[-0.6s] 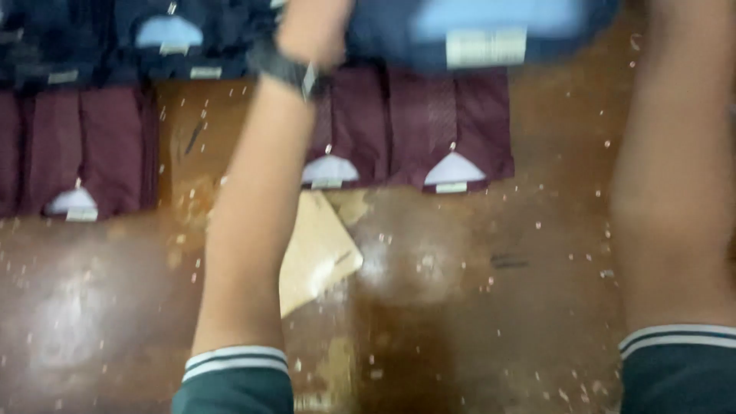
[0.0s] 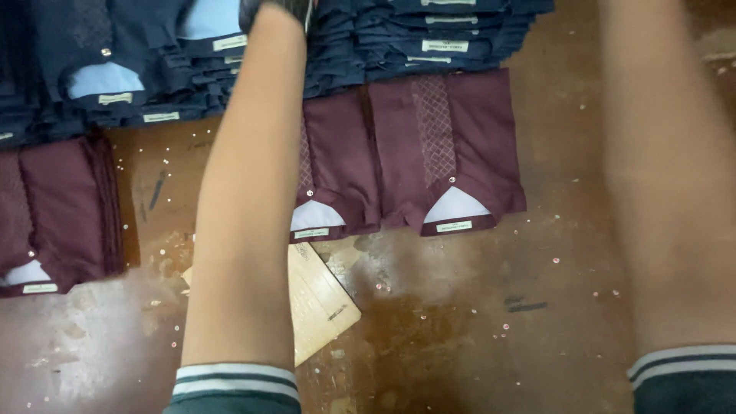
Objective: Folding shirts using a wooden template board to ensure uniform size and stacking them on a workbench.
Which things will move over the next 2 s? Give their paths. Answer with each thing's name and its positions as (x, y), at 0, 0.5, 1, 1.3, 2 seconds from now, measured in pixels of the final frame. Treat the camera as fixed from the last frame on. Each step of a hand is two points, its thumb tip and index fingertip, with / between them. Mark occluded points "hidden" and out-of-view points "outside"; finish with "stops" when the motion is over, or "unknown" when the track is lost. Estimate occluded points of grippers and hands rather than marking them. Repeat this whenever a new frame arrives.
left hand: (334, 50)/(320, 8) outside outside outside outside
right hand: (530, 9)/outside (332, 406)/(331, 396) outside outside outside

